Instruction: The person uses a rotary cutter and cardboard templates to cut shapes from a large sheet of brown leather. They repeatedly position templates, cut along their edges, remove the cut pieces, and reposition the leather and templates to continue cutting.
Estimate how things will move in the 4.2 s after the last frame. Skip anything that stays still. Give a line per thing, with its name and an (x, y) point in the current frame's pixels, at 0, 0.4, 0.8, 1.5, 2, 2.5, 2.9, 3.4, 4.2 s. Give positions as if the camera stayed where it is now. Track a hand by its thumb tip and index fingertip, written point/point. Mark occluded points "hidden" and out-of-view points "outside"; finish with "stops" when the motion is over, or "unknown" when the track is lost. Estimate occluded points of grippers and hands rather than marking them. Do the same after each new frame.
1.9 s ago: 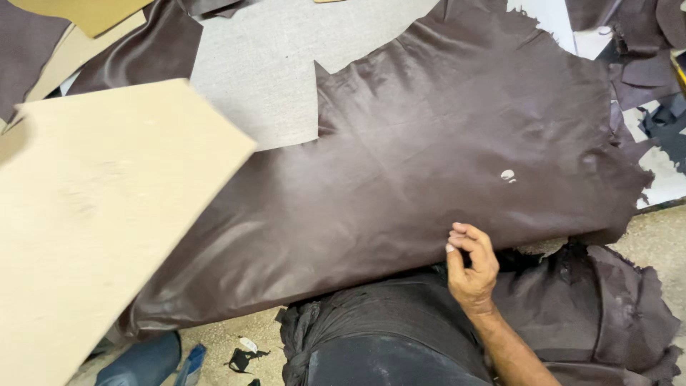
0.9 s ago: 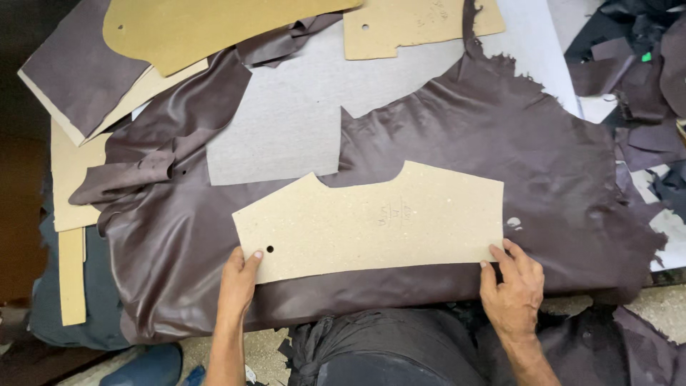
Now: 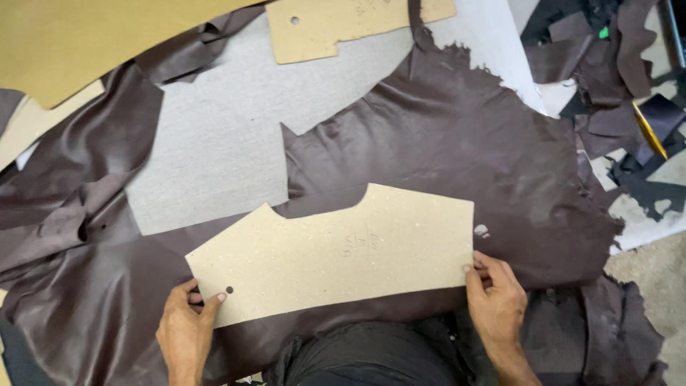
beige yoke-shaped cardboard template: (338, 253) (332, 208) (329, 201) (337, 228) (339, 232) (344, 237) (350, 240) (345, 245) (140, 241)
left hand: (221, 297)/(193, 285) (220, 279)/(191, 275) (228, 279)/(198, 259) (231, 295)/(205, 273) (233, 301)/(207, 277) (240, 306)/(212, 283) (247, 323)/(220, 302) (247, 325)/(223, 304) (134, 302)/(111, 280)
right hand: (469, 267)/(477, 252) (464, 202)/(459, 193) (465, 191)/(458, 179) (480, 240)/(474, 228) (469, 255)/(470, 241) (469, 259)/(471, 247) (475, 253)/(477, 245) (474, 260)/(475, 247) (384, 312)/(377, 303)

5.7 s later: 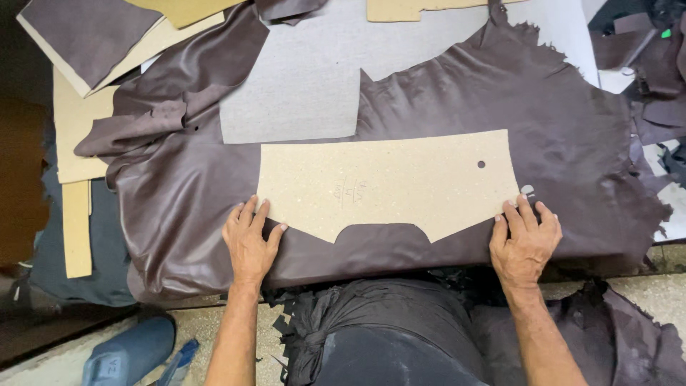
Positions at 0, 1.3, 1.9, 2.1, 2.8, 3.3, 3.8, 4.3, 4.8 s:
beige yoke-shaped cardboard template: (384, 182) (372, 187) (341, 204) (343, 202) (389, 184) (370, 186) (370, 194) (365, 179) (367, 187)
slim metal cutting knife: hidden hidden hidden (629, 139) (454, 137) (345, 137) (278, 179) (288, 137) (292, 146)
left hand: (284, 227)/(265, 201) (276, 230)/(254, 207) (280, 222)/(267, 203) (288, 228)/(276, 211) (327, 231)/(312, 208) (346, 212)/(310, 179) (358, 217)/(327, 186) (356, 217)/(324, 182) (351, 219)/(317, 170)
right hand: (499, 218)/(507, 206) (504, 221)/(509, 211) (602, 177)/(608, 165) (643, 137)/(646, 129) unknown

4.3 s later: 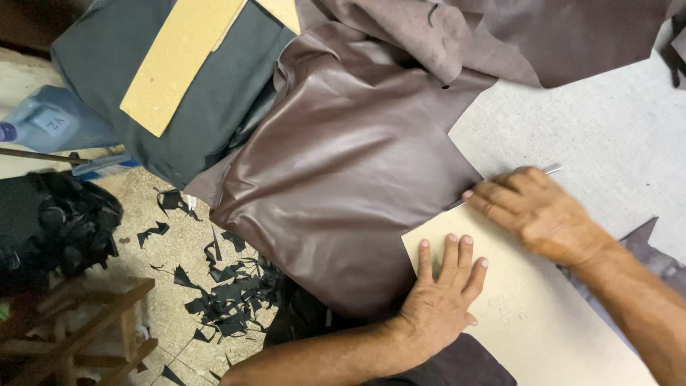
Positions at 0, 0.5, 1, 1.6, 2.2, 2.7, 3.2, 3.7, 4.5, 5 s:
beige yoke-shaped cardboard template: (536, 316) (528, 324) (511, 309) (525, 317) (502, 301) (531, 325) (534, 316) (526, 310) (534, 304) (531, 300)
slim metal cutting knife: (509, 187) (498, 194) (612, 348) outside outside outside (410, 248) (417, 264) (490, 319) (481, 333)
left hand: (475, 317)/(483, 258) (472, 318)/(492, 243) (459, 314)/(473, 224) outside outside/(623, 377) (476, 283)/(502, 272) (448, 197)/(485, 202) (440, 193)/(485, 198) (440, 259)/(490, 205) (441, 279)/(487, 207)
right hand: (500, 211)/(473, 190) (511, 222)/(504, 191) (604, 379)/(615, 342) outside outside outside (411, 277)/(416, 251) (409, 297)/(418, 262) (484, 335)/(469, 309) (501, 373)/(494, 337)

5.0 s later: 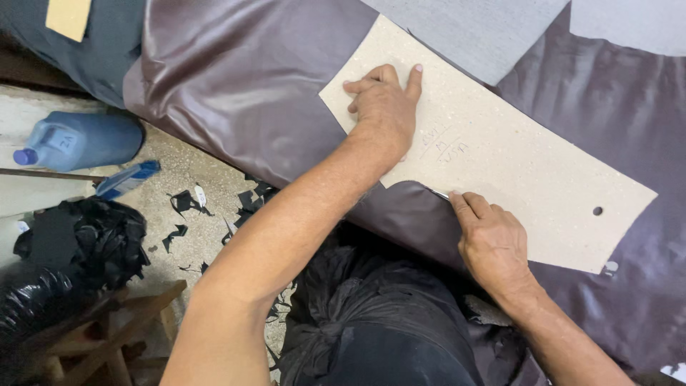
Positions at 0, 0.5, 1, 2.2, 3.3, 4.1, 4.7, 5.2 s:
beige yoke-shaped cardboard template: (482, 145) (479, 152) (480, 155) (501, 177) hidden hidden outside outside
slim metal cutting knife: (444, 196) (488, 241) (485, 269) (586, 243) (589, 230) (501, 160) (454, 171) outside
yoke-shaped brown leather piece: hidden hidden hidden hidden (463, 157) (426, 147) (402, 141) (535, 98)
left hand: (392, 154)/(412, 64) (396, 165)/(410, 65) (393, 164)/(408, 66) (356, 121)/(335, 65) (351, 78)/(337, 73) (373, 97)/(372, 64) (364, 109)/(376, 96) (497, 66)/(516, 42)
right hand: (474, 230)/(455, 194) (504, 271)/(499, 244) (492, 299)/(493, 275) (587, 232)/(576, 237) (565, 229)/(576, 243) (479, 162)/(486, 174) (451, 171)/(460, 177) (671, 94)/outside

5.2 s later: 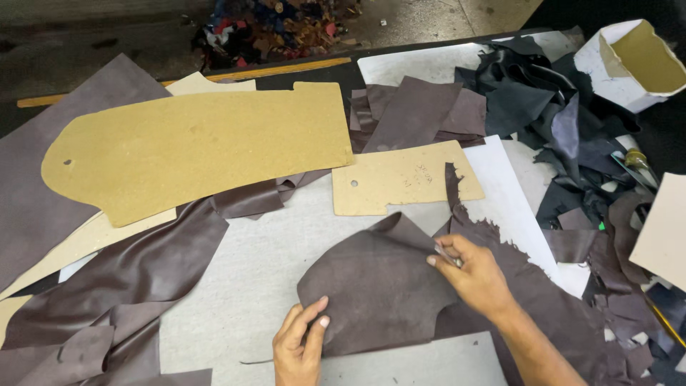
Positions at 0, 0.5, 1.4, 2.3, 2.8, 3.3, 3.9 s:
large brown leather hide: (514, 289) (514, 289) (514, 289) (450, 308) (465, 326) (458, 365) (451, 382)
slim metal cutting knife: (448, 255) (401, 179) (483, 281) (601, 366) outside outside (531, 374)
yoke-shaped brown leather piece: (375, 289) (326, 275) (440, 110) (420, 113) stops
small notched tan cardboard template: (405, 178) (387, 186) (413, 230) (395, 220) stops
flat brown leather panel: (413, 115) (415, 116) (453, 181) stops
left hand: (323, 320)/(322, 300) (301, 293)/(300, 273) (435, 82)/(444, 54) (339, 306)/(327, 307) (323, 343)/(314, 335) (290, 344)/(278, 331) outside/(357, 342)
right hand: (431, 262)/(438, 247) (417, 171)/(409, 153) (490, 282)/(472, 256) (584, 367)/(596, 353) outside outside (529, 377)/(546, 372)

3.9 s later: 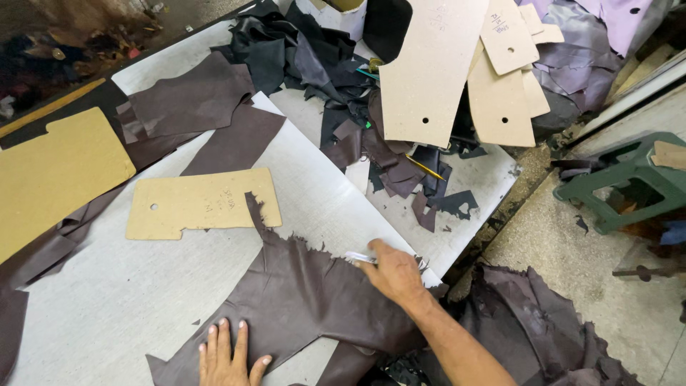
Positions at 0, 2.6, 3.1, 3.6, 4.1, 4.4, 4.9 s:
large brown leather hide: (295, 300) (288, 307) (286, 299) (270, 287) (257, 306) stops
slim metal cutting knife: (362, 258) (380, 255) (385, 254) (390, 245) (341, 324) (347, 327) (355, 314)
narrow yellow cardboard strip template: hidden hidden outside (248, 347) (253, 345) (265, 343) (267, 339)
right hand: (361, 262)/(372, 251) (368, 261)/(389, 255) (376, 263)/(392, 260) (375, 254)/(384, 255) (342, 318)/(335, 299) (346, 320)/(339, 306) (351, 309)/(346, 301)

